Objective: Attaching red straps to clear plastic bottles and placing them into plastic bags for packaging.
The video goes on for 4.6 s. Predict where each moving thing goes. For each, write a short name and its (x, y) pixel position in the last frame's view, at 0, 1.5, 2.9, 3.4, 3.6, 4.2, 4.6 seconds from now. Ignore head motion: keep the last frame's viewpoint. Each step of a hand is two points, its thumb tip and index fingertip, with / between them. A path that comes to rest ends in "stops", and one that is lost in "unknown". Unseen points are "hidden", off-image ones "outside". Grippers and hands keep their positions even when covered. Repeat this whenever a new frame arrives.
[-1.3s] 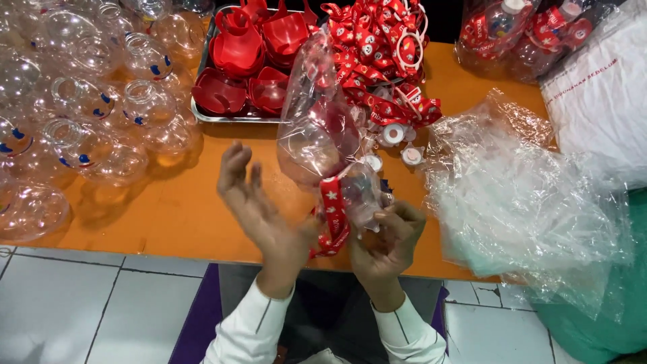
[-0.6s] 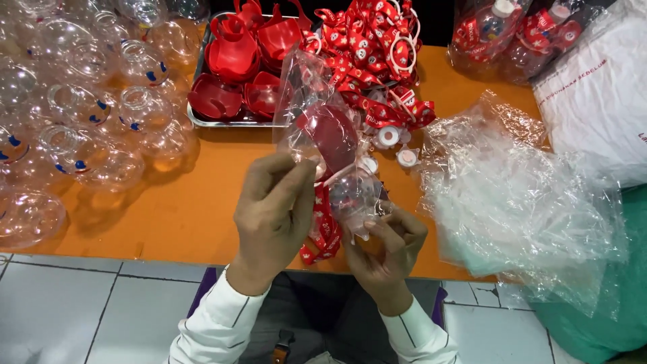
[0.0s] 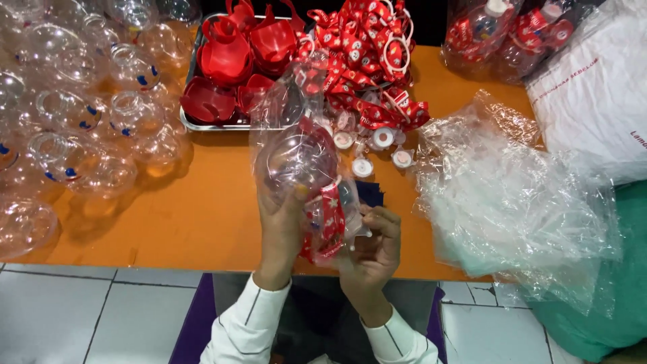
clear bottle with red strap: (311, 184) (334, 183) (313, 199) (306, 182) (293, 189) (324, 189) (340, 202)
clear plastic bag: (299, 152) (328, 162) (304, 195) (294, 180) (282, 187) (312, 182) (292, 189)
left hand: (304, 187)/(273, 137) (357, 229)/(353, 202) (268, 210)/(234, 182) (245, 202)/(225, 173) (225, 194)/(241, 171) (249, 199)/(265, 195) (205, 181)/(213, 187)
right hand: (331, 242)/(365, 223) (341, 235)/(363, 219) (330, 199)/(327, 167) (328, 183)/(324, 142) (325, 204)/(336, 164) (362, 205)/(382, 177) (385, 206)/(408, 191)

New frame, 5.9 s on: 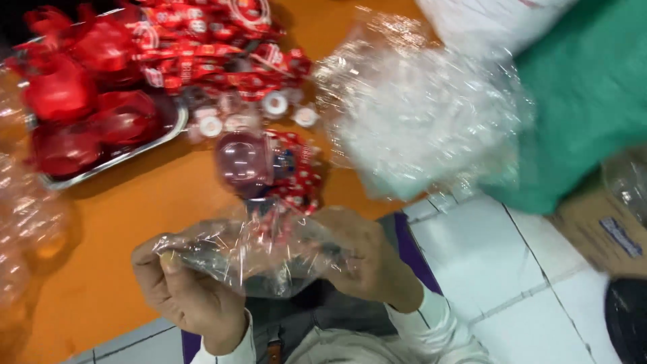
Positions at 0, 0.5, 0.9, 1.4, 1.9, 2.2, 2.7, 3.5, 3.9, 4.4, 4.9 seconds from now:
clear plastic bag: (258, 253) (440, 228) (645, 200) (644, 183) stops
clear plastic bag: hidden hidden hidden hidden hidden (385, 55) (262, 105) (195, 193) (180, 200) (155, 225) (179, 224)
left hand: (166, 260)/(172, 243) (350, 200)/(349, 195) (441, 196)/(443, 192) (433, 136)/(433, 120) (420, 170)/(427, 144) (421, 160)/(416, 131) (247, 161)/(250, 135) (119, 240)/(128, 236) (86, 235)/(89, 229) (77, 211)/(51, 204) (198, 226)/(165, 210)
right hand: (307, 256)/(306, 209) (526, 211)/(528, 201) outside (527, 142)/(543, 124) (379, 114)/(383, 84) (406, 69)/(403, 52) (393, 90)/(404, 63) (291, 141)/(284, 142) (278, 173)/(274, 176) (260, 189)/(267, 143) (246, 197)/(231, 128)

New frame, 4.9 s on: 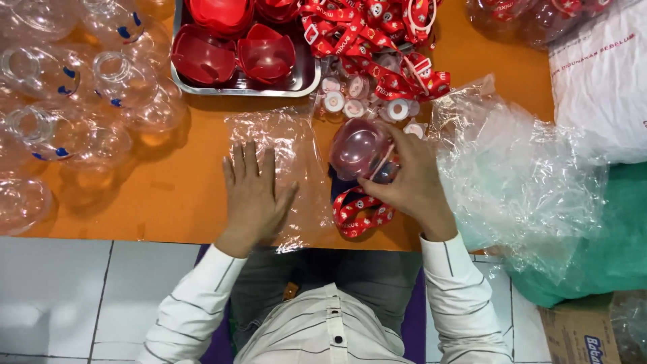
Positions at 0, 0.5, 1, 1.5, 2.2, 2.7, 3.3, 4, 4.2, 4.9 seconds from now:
clear bottle with red strap: (369, 155) (455, 235) (367, 265) (341, 255) (341, 236) (331, 233) (330, 224) (339, 215) (342, 212) (347, 208)
clear plastic bag: (278, 174) (281, 167) (282, 167) (282, 168) (280, 163) (276, 162) (291, 159) (317, 142) (321, 139) (327, 140)
left hand: (294, 184)/(269, 153) (309, 247)/(291, 199) (298, 228)/(294, 207) (300, 221)/(297, 213) (314, 223)/(317, 210) (282, 230)/(260, 197) (294, 236)/(293, 208) (297, 212)/(299, 195) (300, 205)/(304, 188) (312, 199)/(315, 190)
right hand: (358, 187)/(381, 125) (413, 259)/(414, 184) (388, 299)/(366, 219) (343, 285)/(351, 196) (339, 261)/(341, 200) (325, 262)/(337, 200) (323, 254)/(348, 192) (333, 247)/(368, 186) (340, 242)/(368, 183) (348, 233)/(372, 182)

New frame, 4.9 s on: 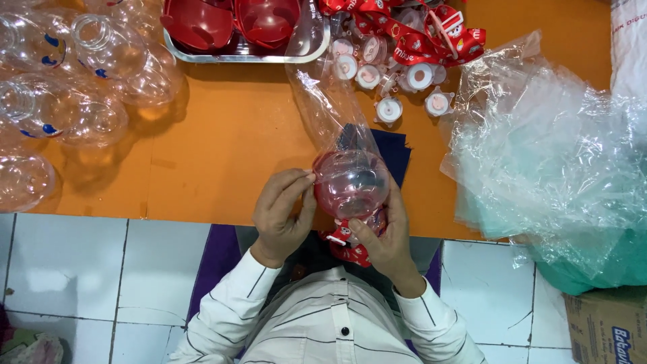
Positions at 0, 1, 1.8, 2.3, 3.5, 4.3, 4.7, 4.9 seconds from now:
clear bottle with red strap: (353, 192) (344, 187) (359, 178) (374, 169) (367, 177) (345, 189) (340, 202) (347, 204)
clear plastic bag: (329, 116) (314, 107) (345, 95) (369, 76) (370, 93) (311, 107) (292, 121) (301, 118)
left hand: (311, 183)/(314, 174) (329, 200)/(305, 122) (355, 211)/(308, 156) (341, 195)/(329, 172) (325, 181)/(326, 177) (296, 226)/(279, 185) (338, 222)/(285, 137) (360, 237)/(315, 153)
right hand: (351, 222)/(381, 164) (326, 228)/(379, 174) (342, 214)/(398, 160) (354, 203)/(420, 153) (353, 207)/(414, 151) (331, 225)/(382, 176) (323, 240)/(392, 184) (332, 240)/(403, 185)

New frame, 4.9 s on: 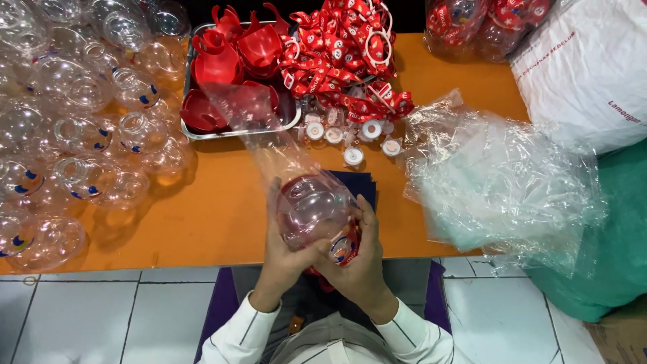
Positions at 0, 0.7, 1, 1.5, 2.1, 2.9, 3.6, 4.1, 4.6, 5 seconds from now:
clear bottle with red strap: (317, 217) (329, 220) (328, 217) (332, 215) (330, 215) (315, 213) (335, 179) (345, 163) stops
clear plastic bag: (275, 157) (305, 154) (311, 155) (283, 161) (266, 176) (260, 179) (290, 122) (303, 96) (316, 108) (324, 112)
left hand: (329, 240)/(289, 183) (338, 244)/(294, 172) (342, 242)/(284, 170) (334, 238)/(289, 168) (318, 247)/(285, 171) (277, 226)/(300, 195) (360, 232)/(296, 180) (357, 197)/(363, 183) (352, 185)/(357, 172) (368, 205)/(375, 183)
right hand: (311, 251)/(359, 198) (334, 245)/(335, 218) (336, 244)/(345, 207) (323, 248)/(383, 201) (316, 254)/(388, 201) (332, 261)/(342, 216) (349, 239)/(390, 187) (352, 214)/(409, 167) (350, 212)/(403, 167) (354, 210)/(396, 163)

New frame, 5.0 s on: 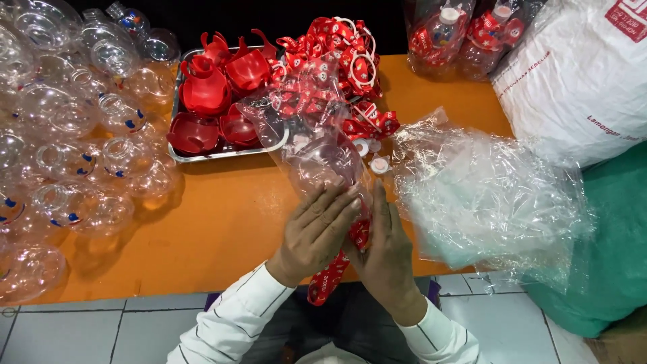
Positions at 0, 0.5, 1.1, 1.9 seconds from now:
clear bottle with red strap: (329, 184) (326, 195) (343, 180) (352, 175)
clear plastic bag: (306, 136) (301, 152) (333, 146) (349, 147)
left hand: (352, 227)/(358, 205) (305, 204)/(276, 160) (355, 238)/(291, 174) (331, 229)/(329, 223)
right hand: (341, 232)/(380, 184) (338, 237)/(357, 207) (358, 217)/(386, 178) (361, 218)/(377, 192)

